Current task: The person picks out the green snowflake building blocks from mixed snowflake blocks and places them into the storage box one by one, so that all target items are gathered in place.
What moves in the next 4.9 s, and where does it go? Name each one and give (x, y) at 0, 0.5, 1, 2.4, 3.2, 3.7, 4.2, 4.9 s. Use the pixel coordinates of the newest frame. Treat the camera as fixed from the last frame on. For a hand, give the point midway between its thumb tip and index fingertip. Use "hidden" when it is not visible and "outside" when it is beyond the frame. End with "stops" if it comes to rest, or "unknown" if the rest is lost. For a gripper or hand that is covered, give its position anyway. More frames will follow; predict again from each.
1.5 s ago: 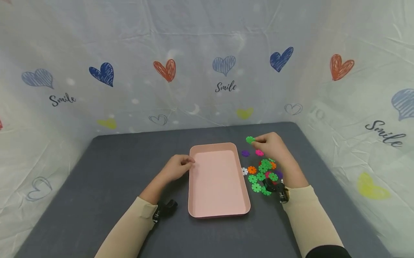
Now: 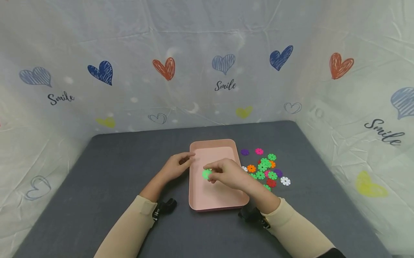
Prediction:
green snowflake block: (207, 174) (200, 201) (199, 205) stops
green snowflake block: (272, 157) (272, 157) (272, 157) (273, 152) (207, 171) (199, 191) stops
right hand: (204, 173) (200, 202) (202, 190) (270, 152) (205, 172) (197, 190) (199, 187) (252, 153)

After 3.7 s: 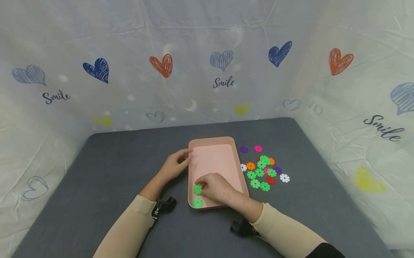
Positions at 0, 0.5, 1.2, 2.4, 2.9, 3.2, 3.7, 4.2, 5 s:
green snowflake block: (264, 160) (264, 160) (264, 160) (247, 144) (216, 152) (199, 172) (197, 180) stops
right hand: (197, 189) (198, 185) (251, 151) (245, 143) (214, 153) (198, 171) (196, 179) (215, 159) (265, 160)

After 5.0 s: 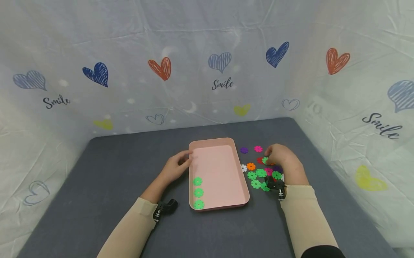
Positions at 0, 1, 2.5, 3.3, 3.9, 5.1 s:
green snowflake block: (266, 160) (217, 146) (197, 174) stops
green snowflake block: (261, 173) (261, 173) (261, 173) (261, 172) (248, 149) (197, 168)
right hand: (265, 161) (214, 146) (237, 154) (261, 172) (246, 149) (195, 164)

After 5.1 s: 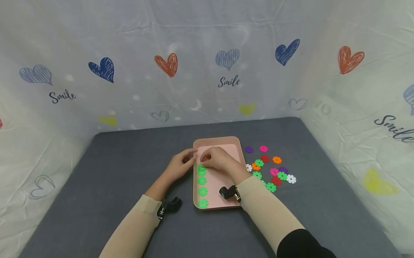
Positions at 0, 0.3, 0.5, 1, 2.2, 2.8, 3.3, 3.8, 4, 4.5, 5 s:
green snowflake block: (259, 163) (259, 163) (259, 163) hidden (247, 150) (212, 192) (216, 200) stops
green snowflake block: (257, 176) (257, 176) (257, 176) (257, 176) (257, 176) (257, 176) (257, 176) (257, 176) (257, 176) (256, 165) (224, 172)
right hand: (200, 163) (201, 162) (201, 160) (234, 150) (243, 151) (212, 195) (216, 198) (249, 168) (256, 174) (253, 168) (221, 175)

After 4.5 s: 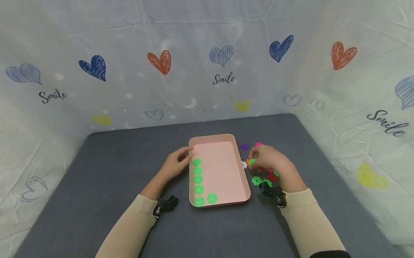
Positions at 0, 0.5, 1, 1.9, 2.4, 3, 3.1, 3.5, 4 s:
green snowflake block: (252, 162) (220, 170) (210, 185) stops
green snowflake block: (256, 181) (256, 181) (256, 181) (256, 181) (257, 179) (232, 158) (223, 160) (210, 171) (207, 176)
right hand: (248, 166) (216, 173) (209, 188) (247, 172) (254, 181) (230, 158) (222, 161) (208, 172) (205, 178)

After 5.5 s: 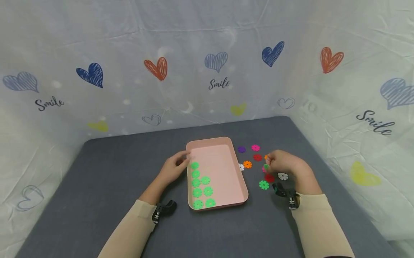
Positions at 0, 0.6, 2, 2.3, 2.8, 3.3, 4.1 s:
green snowflake block: (267, 168) (214, 154) (204, 171) stops
green snowflake block: (264, 185) (264, 185) (264, 185) (264, 185) (261, 183) (260, 182) (218, 140)
right hand: (266, 170) (211, 154) (241, 166) (259, 184) (263, 186) (261, 184) (215, 141)

